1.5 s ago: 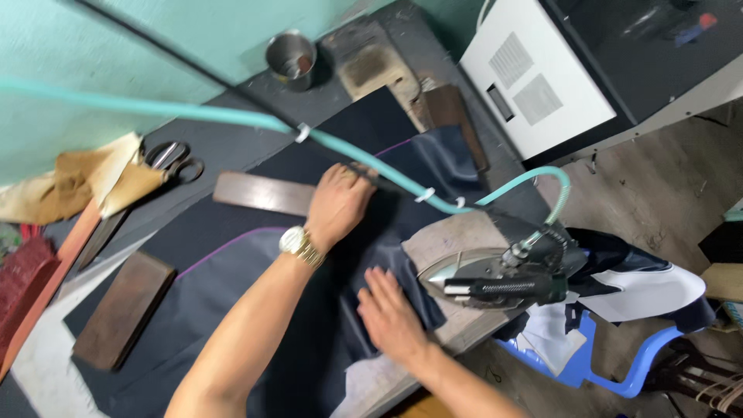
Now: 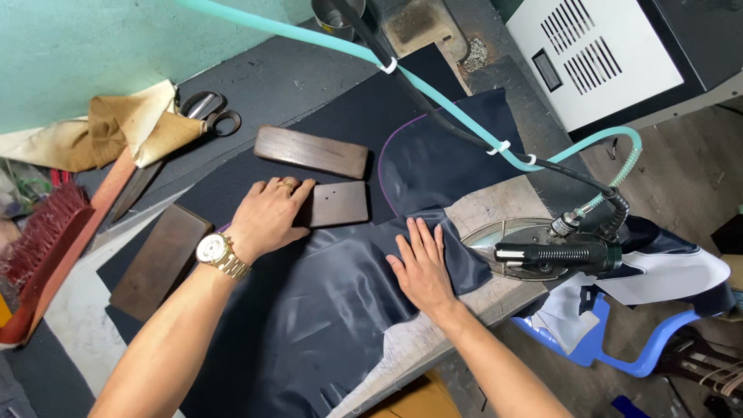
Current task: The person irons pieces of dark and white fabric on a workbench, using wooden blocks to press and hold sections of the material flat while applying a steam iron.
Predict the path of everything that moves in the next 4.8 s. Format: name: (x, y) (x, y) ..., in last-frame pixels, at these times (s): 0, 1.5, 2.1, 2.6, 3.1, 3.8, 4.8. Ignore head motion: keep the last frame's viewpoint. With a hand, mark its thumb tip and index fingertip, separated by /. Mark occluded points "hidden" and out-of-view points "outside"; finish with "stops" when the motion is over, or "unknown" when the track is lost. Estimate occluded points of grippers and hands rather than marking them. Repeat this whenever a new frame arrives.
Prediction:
steam iron with black handle: (536, 252) (536, 252) (520, 253) (524, 245) (530, 244) (536, 242) (542, 233)
dark wooden pressing block: (323, 204) (388, 232) stops
left hand: (303, 235)/(309, 182) (380, 223)/(402, 212) (320, 298)/(306, 270) (274, 319)/(253, 291) (252, 332)/(227, 305) (186, 369)/(154, 346) (171, 376)/(128, 358)
right hand: (386, 255)/(398, 235) (426, 275)/(430, 251) (524, 270)/(536, 246) (557, 292)/(553, 266) (563, 291)/(559, 262) (566, 290)/(557, 248) (575, 279)/(564, 242)

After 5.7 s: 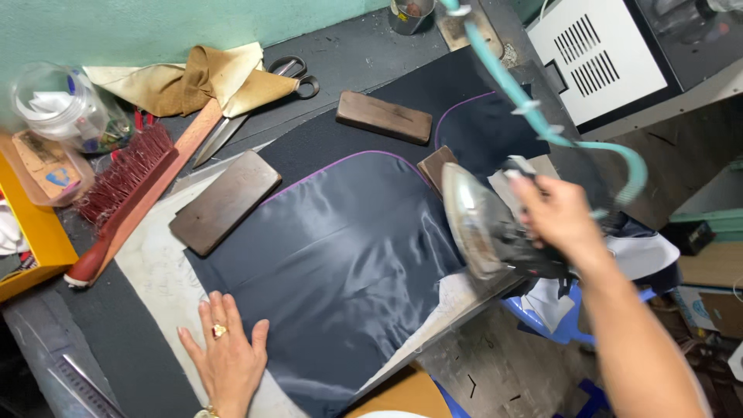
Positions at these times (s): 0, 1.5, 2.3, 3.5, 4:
steam iron with black handle: (499, 226) (350, 219) (270, 262) (204, 294) (230, 312)
wide wooden pressing block: (225, 202) (225, 202) (225, 202) (269, 197) (385, 216)
left hand: (266, 323)/(227, 297) (263, 320)/(225, 295) (258, 322)/(221, 298) (261, 231)/(263, 174) (376, 247)/(380, 204)
right hand: (513, 180)/(516, 197) (338, 203)/(371, 208) (250, 261)/(286, 253) (146, 319)/(191, 304) (163, 316)/(181, 318)

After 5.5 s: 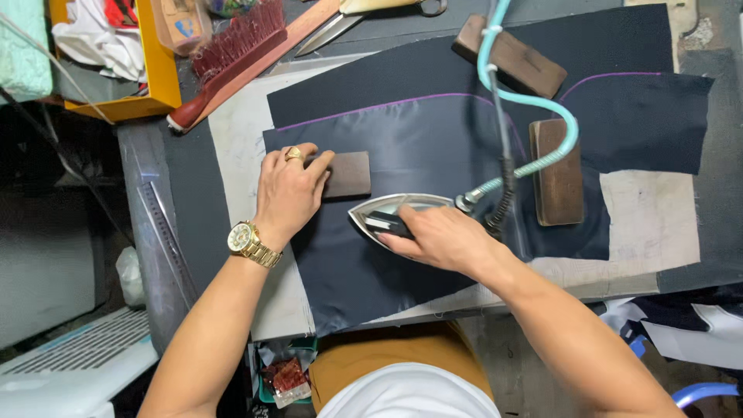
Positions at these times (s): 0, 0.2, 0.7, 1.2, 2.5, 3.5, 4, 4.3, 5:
steam iron with black handle: (401, 223) (371, 226) (327, 335) (514, 378) (407, 249) (397, 353) (430, 260) (375, 225) (422, 279)
dark wooden pressing block: (557, 172) (557, 172) (557, 172) (557, 172) (276, 250) (344, 286) (306, 244) (282, 250) (282, 252)
left hand: (325, 171)/(331, 156) (296, 194)/(298, 177) (248, 245)/(258, 236) (378, 185)/(382, 177) (286, 286)/(244, 254) (327, 312)/(325, 286) (307, 278)/(289, 253) (288, 277)/(271, 259) (293, 279)/(274, 261)
right hand: (383, 238)/(413, 231) (340, 246)/(373, 235) (290, 377)/(325, 355) (493, 401)/(521, 394) (402, 265)/(423, 247) (377, 404)/(408, 374) (424, 288)/(454, 275) (357, 254)/(385, 230) (401, 334)/(426, 302)

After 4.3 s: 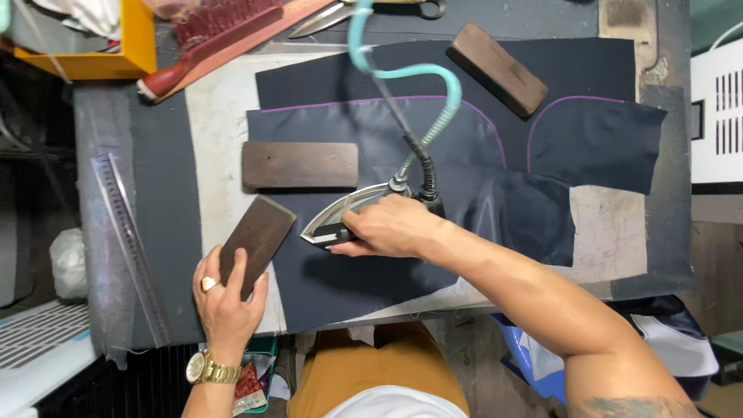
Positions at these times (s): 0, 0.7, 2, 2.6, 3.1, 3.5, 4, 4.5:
steam iron with black handle: (360, 221) (409, 278) (714, 276) (547, 219) (492, 267) (632, 317) (723, 303) outside
dark wooden pressing block: (253, 244) (253, 246) (563, 275) (480, 285) (362, 247) (371, 238) (371, 238) (502, 224)
left hand: (260, 272)/(243, 251) (265, 275)/(246, 254) (558, 300)/(569, 283) (473, 309)/(477, 299) (379, 279)/(369, 258) (531, 267)/(533, 251) (605, 252)/(623, 231) (529, 249)/(527, 228)
right hand: (339, 250)/(369, 226) (382, 334)/(407, 302) (707, 286)/(702, 272) (521, 225)/(526, 206) (464, 314)/(486, 284) (594, 341)/(621, 329) (685, 333)/(713, 328) (736, 275)/(726, 262)

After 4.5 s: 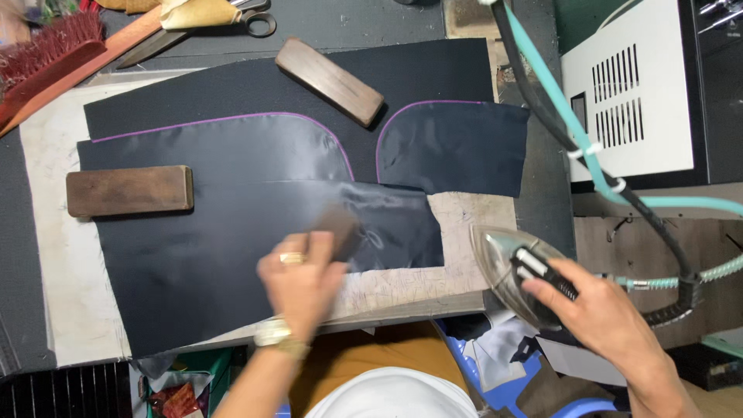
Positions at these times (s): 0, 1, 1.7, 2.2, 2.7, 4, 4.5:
steam iron with black handle: (528, 276) (405, 256) (556, 109) outside stops
wide wooden pressing block: (129, 190) (129, 190) (129, 190) (129, 190) (126, 197) outside outside
dark wooden pressing block: (327, 242) (281, 238) (454, 275) (138, 301) outside stops
left hand: (334, 267)/(327, 246) (290, 260)/(283, 235) (444, 298)/(454, 271) (171, 303)/(129, 301) (114, 245)/(111, 189) outside (181, 216)/(155, 189)
right hand: (528, 287)/(536, 272) (394, 255)/(418, 250) (563, 79)/(561, 95) outside (364, 93)/(372, 71) (475, 137)/(488, 127) (389, 205)/(398, 185)

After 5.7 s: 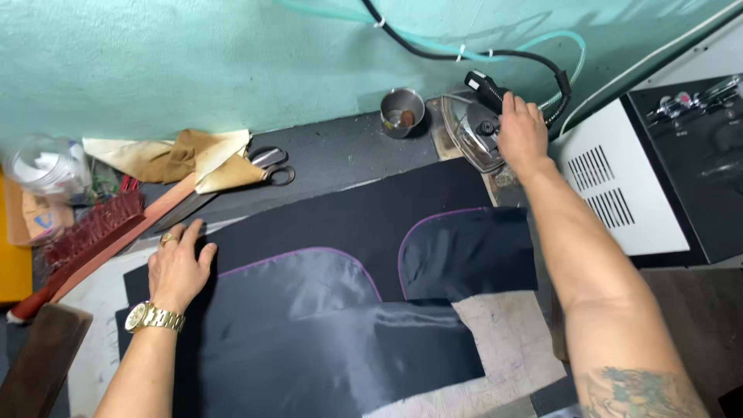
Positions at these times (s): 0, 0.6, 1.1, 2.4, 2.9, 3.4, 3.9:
dark fabric panel with purple piping: (331, 302) (335, 299) (340, 355) outside (318, 363) (317, 383) (317, 387)
left hand: (211, 245)/(198, 220) (210, 260)/(206, 242) (260, 284)/(240, 248) outside (252, 387)/(232, 367) outside (264, 326)/(256, 300)
right hand: (501, 131)/(508, 88) (420, 177)/(416, 156) (496, 256)/(492, 256) (473, 322)/(477, 303) (413, 324)/(420, 297) (427, 400)/(423, 384) (445, 269)/(465, 241)

